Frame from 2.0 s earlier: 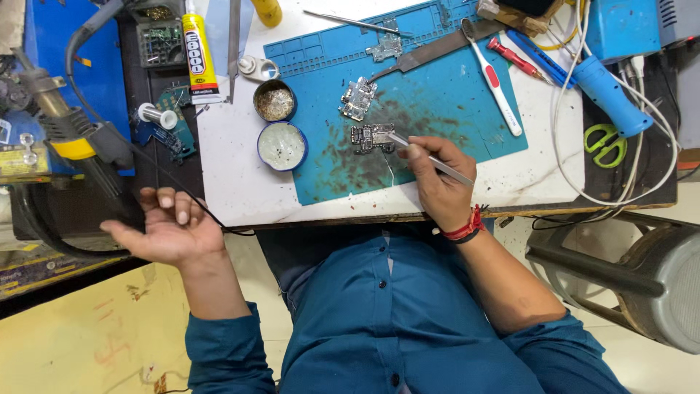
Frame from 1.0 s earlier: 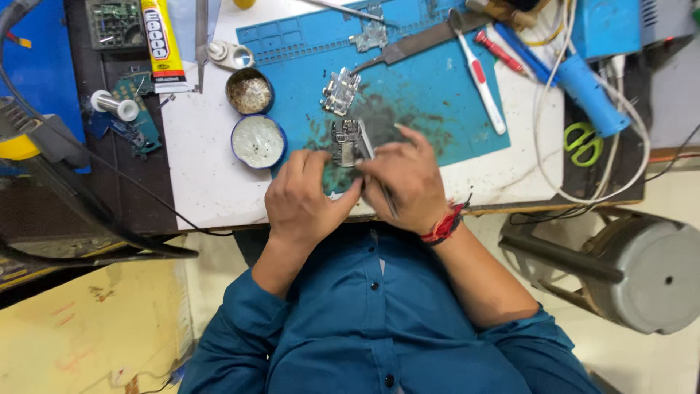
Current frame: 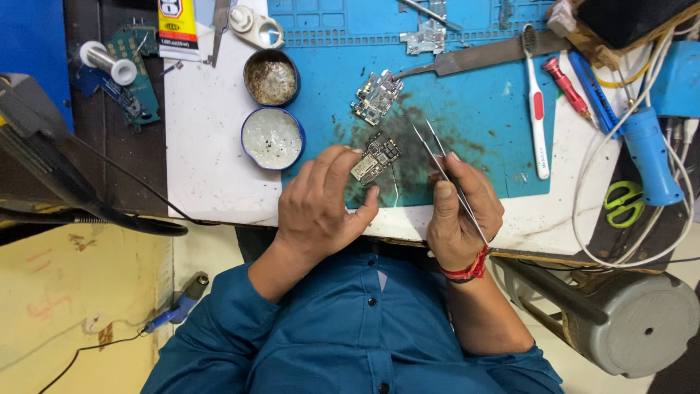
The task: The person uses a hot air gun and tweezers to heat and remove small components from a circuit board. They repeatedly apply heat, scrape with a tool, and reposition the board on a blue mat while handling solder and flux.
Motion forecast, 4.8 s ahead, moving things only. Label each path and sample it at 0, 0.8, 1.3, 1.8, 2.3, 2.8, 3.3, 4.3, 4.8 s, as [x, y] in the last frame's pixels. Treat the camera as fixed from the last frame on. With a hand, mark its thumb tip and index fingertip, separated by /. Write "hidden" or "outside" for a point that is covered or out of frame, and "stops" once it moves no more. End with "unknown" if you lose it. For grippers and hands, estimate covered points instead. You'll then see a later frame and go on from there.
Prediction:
metal tweezers: [451, 181] [435, 196] [432, 195] [433, 196] [434, 196] [435, 194] [438, 193] [344, 191] [297, 190]
left hand: [370, 187]/[354, 149] [371, 190]/[367, 169] [372, 190]/[367, 167] [371, 191]/[367, 168] [372, 191]/[366, 168] [373, 191]/[367, 168] [373, 192]/[368, 172] [336, 196]/[331, 187] [337, 191]/[330, 180]
right hand: [439, 179]/[448, 156] [411, 184]/[419, 175] [407, 184]/[416, 173] [407, 184]/[416, 174] [409, 183]/[417, 172] [408, 181]/[417, 171] [415, 181]/[424, 171] [467, 216]/[486, 196] outside

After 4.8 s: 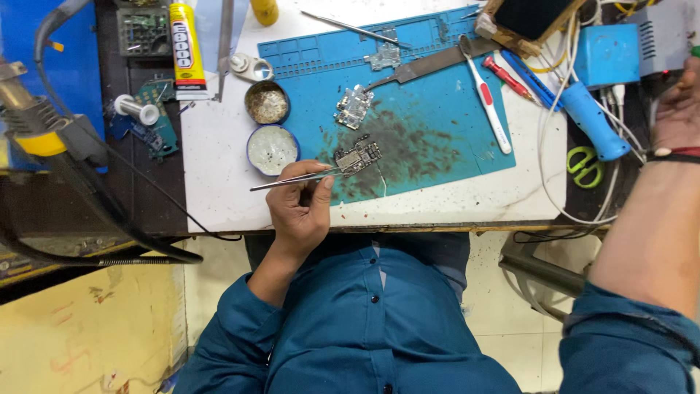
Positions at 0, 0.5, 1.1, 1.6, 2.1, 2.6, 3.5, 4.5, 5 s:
metal tweezers: [295, 180] [303, 181] [322, 174] stops
green soldering iron: [695, 51] [671, 136] [405, 198] [398, 199] stops
left hand: [328, 177]/[321, 168] [331, 171]/[325, 167] [344, 163]/[339, 157] stops
right hand: outside [644, 144]/[645, 145] [394, 191]/[402, 185] [385, 192]/[392, 186] stops

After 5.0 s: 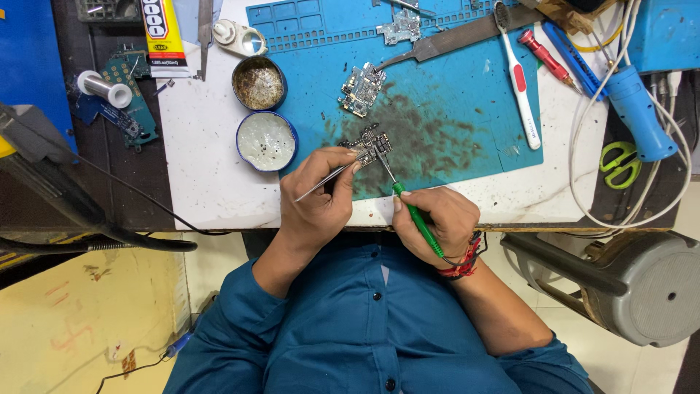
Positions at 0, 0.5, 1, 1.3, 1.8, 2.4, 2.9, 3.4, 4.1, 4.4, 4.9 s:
green soldering iron: [412, 209] [411, 209] [411, 209] [411, 210] [411, 209] [411, 208] [411, 209] [444, 200] [425, 211] [424, 207] [423, 205]
right hand: [397, 200]/[405, 195] [398, 200]/[406, 195] [398, 200]/[406, 195] [398, 201]/[406, 197] [397, 200]/[405, 195] [397, 201]/[405, 196] [396, 201]/[404, 196] [426, 189]/[435, 180] [412, 195]/[420, 187] [411, 197]/[419, 192] [408, 196]/[416, 191]

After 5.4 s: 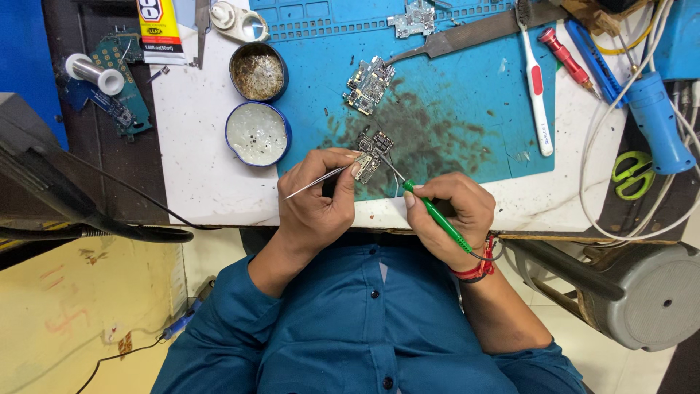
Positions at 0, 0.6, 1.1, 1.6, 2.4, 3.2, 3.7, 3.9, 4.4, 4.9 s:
metal tweezers: [323, 178] [315, 178] [318, 172] [326, 196] stops
green soldering iron: [427, 204] [522, 113] [481, 106] [458, 179] [419, 217] [419, 216] [427, 203] stops
left hand: [355, 164]/[349, 159] [352, 162]/[344, 156] [354, 160]/[344, 151] [362, 183]/[354, 175] [349, 179]/[340, 175] stops
right hand: [411, 195]/[420, 190] [501, 91]/[508, 90] [492, 76]/[496, 81] [445, 167]/[453, 158] [403, 205]/[413, 202] [404, 206]/[413, 203] [413, 193]/[423, 191] [409, 192]/[417, 191] stops

